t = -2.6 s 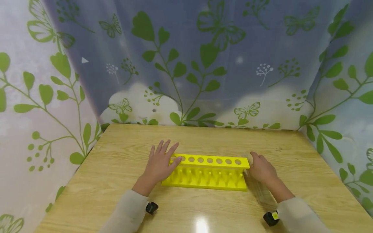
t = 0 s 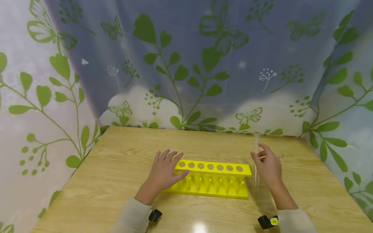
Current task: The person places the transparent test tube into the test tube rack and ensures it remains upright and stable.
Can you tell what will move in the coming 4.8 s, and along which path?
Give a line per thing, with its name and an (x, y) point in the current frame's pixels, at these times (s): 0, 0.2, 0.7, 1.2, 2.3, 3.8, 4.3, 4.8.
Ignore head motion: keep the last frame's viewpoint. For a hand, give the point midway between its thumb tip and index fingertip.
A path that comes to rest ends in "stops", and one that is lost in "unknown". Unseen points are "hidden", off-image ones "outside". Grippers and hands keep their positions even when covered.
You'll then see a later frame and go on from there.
transparent glass test tube: (256, 162) (257, 162) (259, 161) (258, 157) (259, 153) (261, 149) stops
right hand: (251, 146) (252, 145) (255, 143) (256, 141) (259, 140) (263, 139) (261, 140) (259, 140)

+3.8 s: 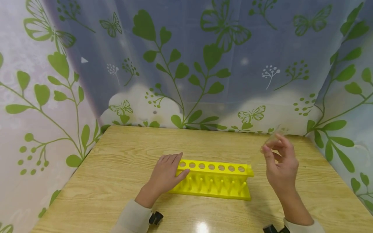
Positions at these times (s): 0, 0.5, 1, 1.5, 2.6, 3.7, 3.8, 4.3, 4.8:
transparent glass test tube: (263, 149) (262, 149) (262, 149) (259, 150) (256, 150) (249, 156) stops
right hand: (266, 139) (264, 140) (262, 140) (259, 141) (254, 143) (250, 146) stops

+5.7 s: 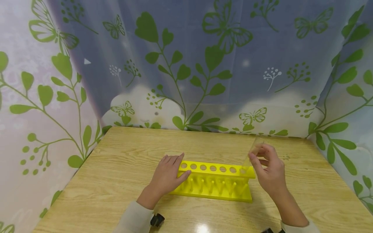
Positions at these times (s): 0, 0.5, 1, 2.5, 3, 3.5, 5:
transparent glass test tube: (248, 161) (247, 161) (245, 164) (244, 167) stops
right hand: (249, 149) (249, 148) (247, 150) (244, 151) stops

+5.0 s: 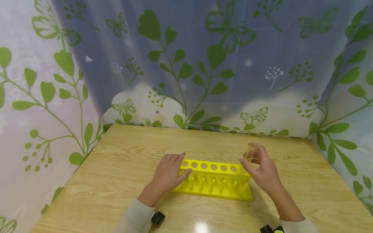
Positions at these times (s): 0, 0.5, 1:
right hand: (242, 150) (244, 149) (252, 146)

